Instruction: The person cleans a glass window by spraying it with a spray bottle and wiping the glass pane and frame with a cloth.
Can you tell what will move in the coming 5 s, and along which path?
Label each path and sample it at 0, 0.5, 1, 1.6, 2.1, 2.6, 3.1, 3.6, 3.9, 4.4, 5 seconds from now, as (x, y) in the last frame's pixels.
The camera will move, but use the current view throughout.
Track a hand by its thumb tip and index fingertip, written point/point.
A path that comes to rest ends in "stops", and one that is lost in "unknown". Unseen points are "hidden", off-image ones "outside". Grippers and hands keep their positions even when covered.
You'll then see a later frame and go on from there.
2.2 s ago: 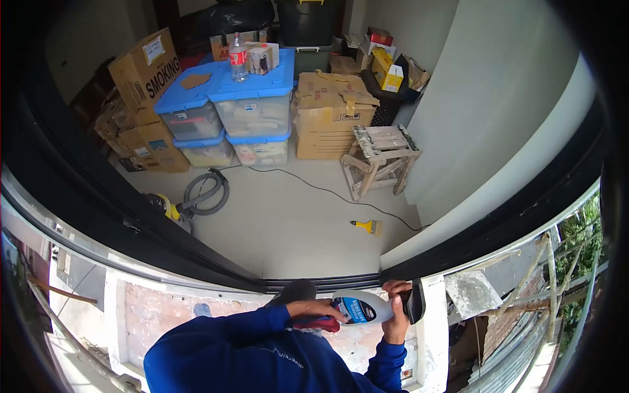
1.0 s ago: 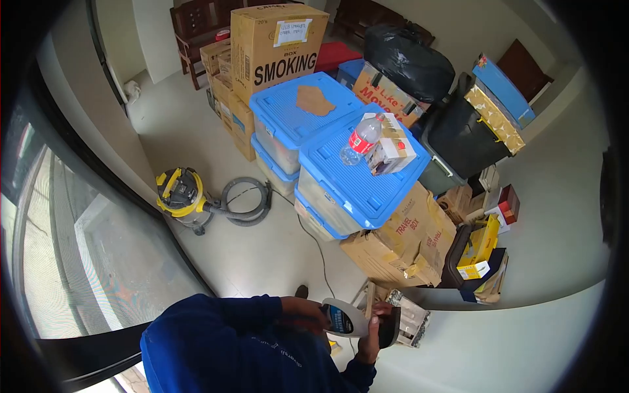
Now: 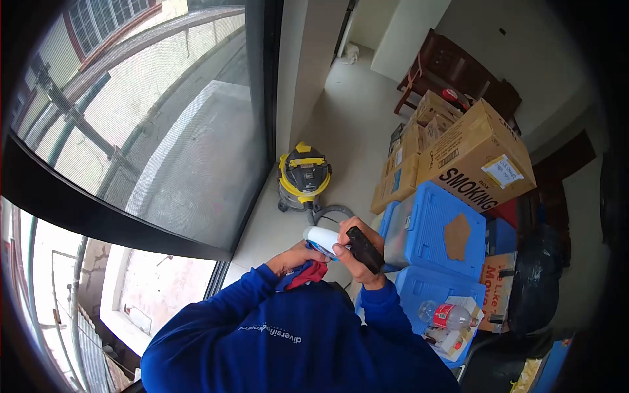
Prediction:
white adhesive remover spray bottle: (332, 244) (364, 232) (392, 188) (390, 114) (406, 65) (409, 50) (413, 34) (395, 32) (387, 48) (385, 89) (333, 167)
blue, red and grey cloth: (305, 274) (339, 272) (363, 230) (377, 152) (399, 89) (395, 62) (405, 44) (392, 60) (393, 94) (410, 151) (389, 234)
left hand: (327, 258)/(333, 248) (355, 252)/(355, 242) (374, 212)/(372, 206) (384, 139)/(379, 142) (399, 83)/(396, 87) (401, 61)/(399, 66) (409, 42)/(408, 45) (391, 50)/(383, 51) (383, 86)/(375, 89) (407, 163)/(402, 165) (378, 258)/(374, 251)
right hand: (334, 250)/(342, 239) (377, 236)/(384, 226) (410, 175)/(417, 173) (401, 92)/(399, 94) (415, 45)/(412, 48) (416, 35)/(416, 38) (418, 25)/(419, 26) (391, 23)/(390, 24) (379, 38)/(378, 40) (378, 87)/(375, 88) (314, 176)/(313, 173)

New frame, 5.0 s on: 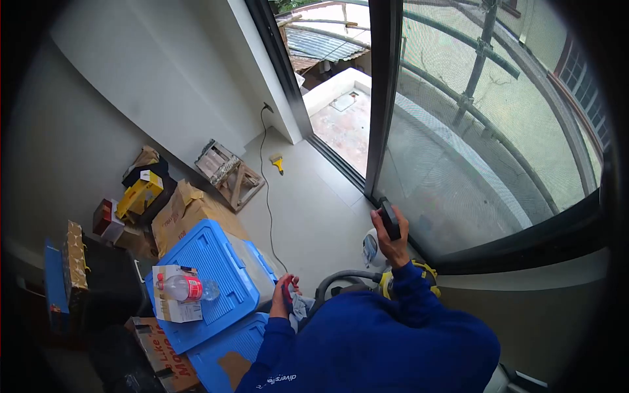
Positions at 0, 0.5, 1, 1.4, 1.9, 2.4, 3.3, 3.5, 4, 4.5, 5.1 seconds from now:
white adhesive remover spray bottle: (376, 244) (338, 156) (322, 97) (347, 73) (384, 72) (409, 78) (493, 148) (496, 163) (494, 188) (496, 184) (487, 178)
blue, red and grey cloth: (295, 302) (258, 200) (301, 91) (329, 84) (381, 65) (420, 75) (507, 151) (510, 167) (503, 200) (503, 196) (495, 193)
blue, red and grey cloth: hidden hidden hidden hidden (366, 67) (407, 67) (502, 124) (528, 164) (547, 196) (540, 201) (567, 185)
left hand: (283, 275)/(292, 278) (245, 182)/(259, 189) (292, 84)/(301, 88) (321, 77)/(327, 83) (374, 59)/(383, 66) (414, 61)/(417, 68) (512, 124)/(512, 126) (534, 154)/(537, 158) (550, 197)/(556, 190) (552, 198)/(546, 201) (562, 183)/(562, 185)
right hand: (373, 215)/(378, 220) (341, 137)/(345, 141) (328, 87)/(331, 90) (343, 70)/(346, 71) (383, 69)/(387, 71) (417, 77)/(419, 80) (505, 153)/(504, 158) (507, 169)/(506, 174) (500, 199)/(498, 201) (501, 193)/(498, 195) (492, 190)/(490, 192)

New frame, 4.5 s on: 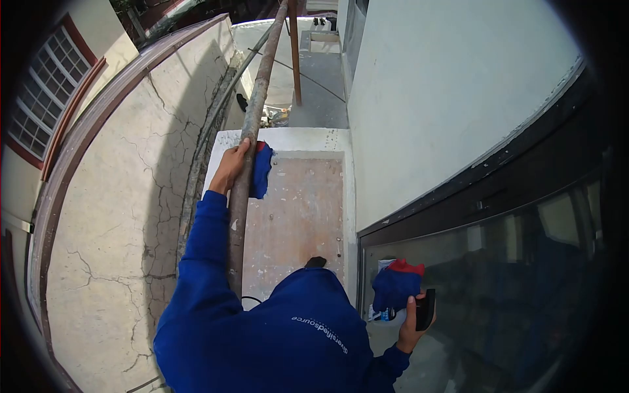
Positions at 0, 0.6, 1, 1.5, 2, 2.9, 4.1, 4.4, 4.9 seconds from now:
white adhesive remover spray bottle: (397, 313) (396, 330) (401, 335) (413, 347) (424, 389) outside outside outside outside
blue, red and grey cloth: (397, 285) (397, 299) (402, 308) (411, 322) (415, 326) (452, 309) hidden outside hidden
blue, red and grey cloth: (259, 169) (213, 112) (252, 146) (247, 154) (247, 154) hidden hidden hidden hidden
left hand: (247, 142)/(249, 153) (223, 130)/(223, 126) (273, 164)/(252, 136) (399, 313)/(416, 270) (408, 336)/(421, 325) (436, 319)/(460, 304) unknown
right hand: (412, 298)/(417, 298) (411, 311)/(415, 312) (414, 321)/(418, 322) (422, 339)/(429, 338) outside/(431, 391) outside outside outside outside

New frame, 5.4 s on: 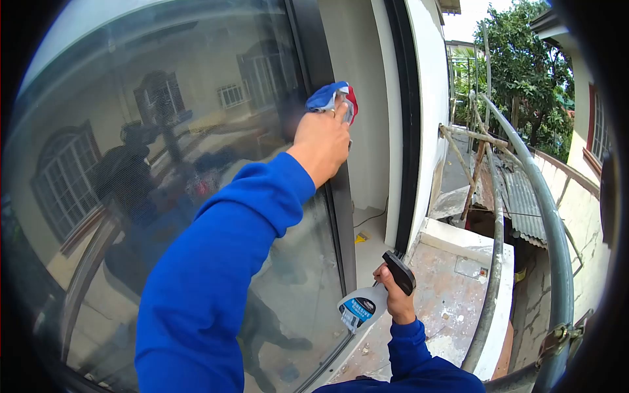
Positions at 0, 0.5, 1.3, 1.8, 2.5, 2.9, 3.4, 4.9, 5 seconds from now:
white adhesive remover spray bottle: (369, 303) (376, 314) (372, 312) (363, 309) (238, 171) hidden (49, 64) (490, 155) (496, 175)
blue, red and grey cloth: (332, 102) outside (281, 74) (326, 148) hidden (45, 162) hidden outside outside
left hand: (332, 149)/(339, 128) (278, 28)/(289, 4) (279, 114)/(298, 85) (322, 186)/(330, 163) unknown
right hand: (380, 268)/(377, 272) (385, 280)/(383, 284) (381, 284)/(383, 287) (374, 282)/(374, 283) (189, 69)/(232, 86) unknown

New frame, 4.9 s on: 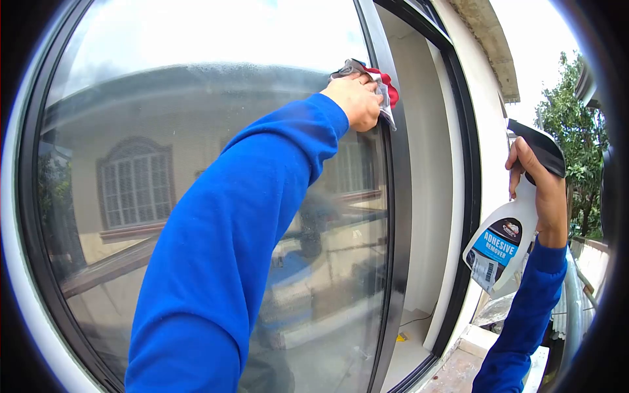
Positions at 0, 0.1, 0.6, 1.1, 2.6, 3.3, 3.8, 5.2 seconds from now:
white adhesive remover spray bottle: (506, 236) (512, 249) (473, 315) (411, 352) (222, 330) hidden hidden (393, 334)
blue, red and grey cloth: (371, 86) (324, 39) (332, 36) (242, 73) (110, 147) (112, 321) (56, 248) (80, 73)
left hand: (362, 103)/(371, 88) (322, 56)/(329, 40) (334, 52)/(332, 38) (231, 100)/(250, 70) (101, 179)/(118, 146) (115, 341)/(111, 310) (68, 275)/(57, 239) (69, 91)/(75, 76)
right hand: (516, 140)/(512, 155) (532, 163)/(525, 180) (496, 282)/(489, 277) (431, 324)/(431, 311) (195, 281)/(230, 278) (442, 293)/(435, 299) (451, 298)/(445, 298) (435, 264)/(422, 286)

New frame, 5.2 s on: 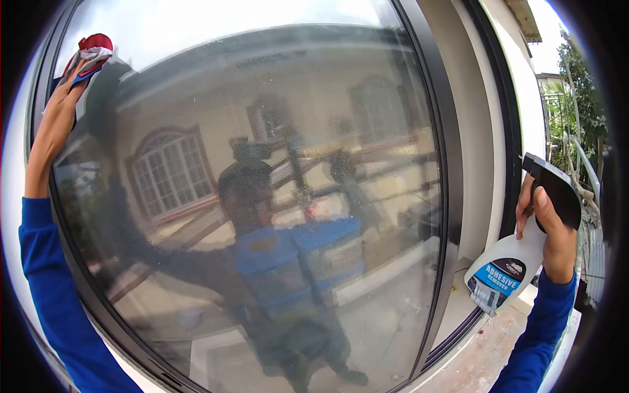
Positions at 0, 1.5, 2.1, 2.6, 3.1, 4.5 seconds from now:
white adhesive remover spray bottle: (511, 262) (521, 286) (520, 286) (519, 292) (518, 292) (380, 384)
blue, red and grey cloth: (88, 59) hidden (431, 170) (360, 274) (379, 42) (258, 378)
left hand: (80, 80)/(83, 66) (376, 33)/(370, 29) (412, 189)/(428, 170) (342, 303)/(361, 276) (333, 49)/(338, 24) (286, 379)/(256, 370)
right hand: (546, 187)/(528, 212) (557, 254)/(541, 251) (564, 257)/(545, 255) (564, 257)/(544, 253) (563, 254)/(541, 251) outside/(372, 387)

